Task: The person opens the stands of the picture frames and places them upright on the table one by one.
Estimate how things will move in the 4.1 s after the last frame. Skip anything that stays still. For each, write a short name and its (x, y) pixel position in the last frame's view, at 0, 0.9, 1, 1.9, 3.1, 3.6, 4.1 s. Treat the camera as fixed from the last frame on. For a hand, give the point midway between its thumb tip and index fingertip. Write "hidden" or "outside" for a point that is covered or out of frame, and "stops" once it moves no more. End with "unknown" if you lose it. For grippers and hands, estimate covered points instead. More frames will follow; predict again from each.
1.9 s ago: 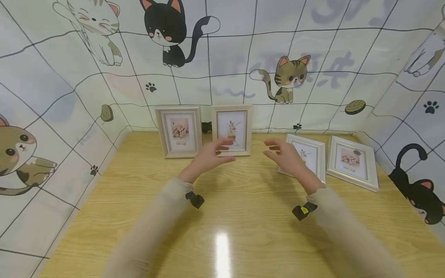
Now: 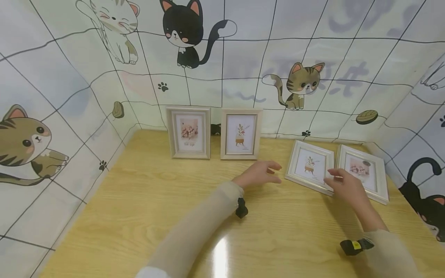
white picture frame with potted plant print: (311, 167) (310, 167) (310, 167) (309, 167) (305, 164) (304, 164) (305, 159)
right hand: (329, 175) (333, 185) (334, 186) (332, 188) (329, 185) stops

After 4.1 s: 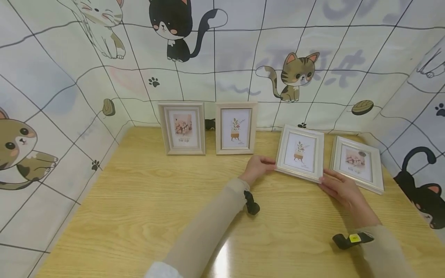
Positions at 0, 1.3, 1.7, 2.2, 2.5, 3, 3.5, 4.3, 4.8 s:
white picture frame with potted plant print: (300, 153) (303, 146) (298, 144) (296, 141) (296, 141) (297, 144) stops
right hand: (324, 175) (322, 171) (317, 167) (313, 162) (311, 160) (311, 158) (311, 156) (316, 144) (299, 140)

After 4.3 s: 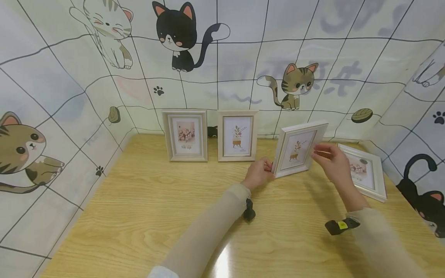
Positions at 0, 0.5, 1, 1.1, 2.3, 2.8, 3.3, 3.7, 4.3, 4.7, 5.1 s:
white picture frame with potted plant print: (298, 150) (299, 151) (299, 151) (299, 151) (303, 152) (305, 153) (307, 155) stops
left hand: (276, 173) (276, 174) (276, 174) (277, 174) (280, 177) (279, 171) (286, 170) (292, 170) (299, 171) stops
right hand: (317, 150) (299, 147) (294, 145) (293, 145) (296, 147) (301, 147) (307, 149) (311, 153) (313, 155) (313, 158) (315, 159)

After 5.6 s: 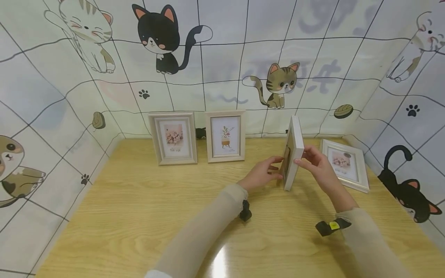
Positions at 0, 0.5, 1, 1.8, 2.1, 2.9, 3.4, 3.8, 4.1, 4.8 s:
left hand: (287, 167) (284, 166) (283, 165) (280, 163) (278, 162) (276, 162) (277, 161) (278, 161) (282, 162) (287, 171)

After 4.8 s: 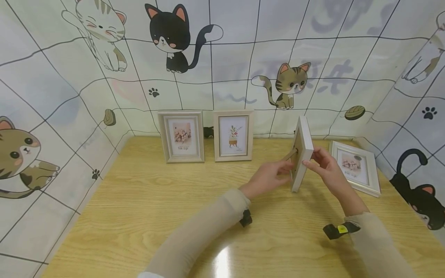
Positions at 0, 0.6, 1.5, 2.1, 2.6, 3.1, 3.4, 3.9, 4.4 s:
left hand: (296, 173) (299, 181) (298, 184) (297, 184) (293, 182) (291, 182) (289, 182) stops
right hand: (308, 157) (309, 157) (312, 157) (314, 158) (320, 155) (315, 154) (306, 156) (303, 156) unknown

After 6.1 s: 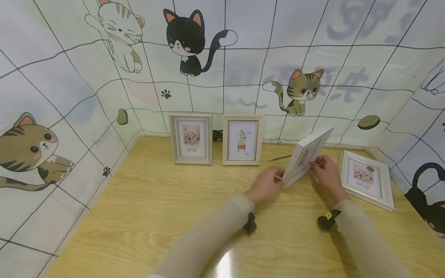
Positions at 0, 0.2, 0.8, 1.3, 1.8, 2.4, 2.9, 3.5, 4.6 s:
white picture frame with potted plant print: (305, 158) (306, 152) (303, 144) (298, 140) (293, 141) stops
left hand: (288, 179) (286, 173) (282, 168) (282, 166) (280, 166) (279, 166) (278, 167) (278, 165) (314, 171)
right hand: (316, 161) (319, 159) (318, 157) (315, 155) (312, 155) (310, 156) (310, 156) (311, 156) (375, 171)

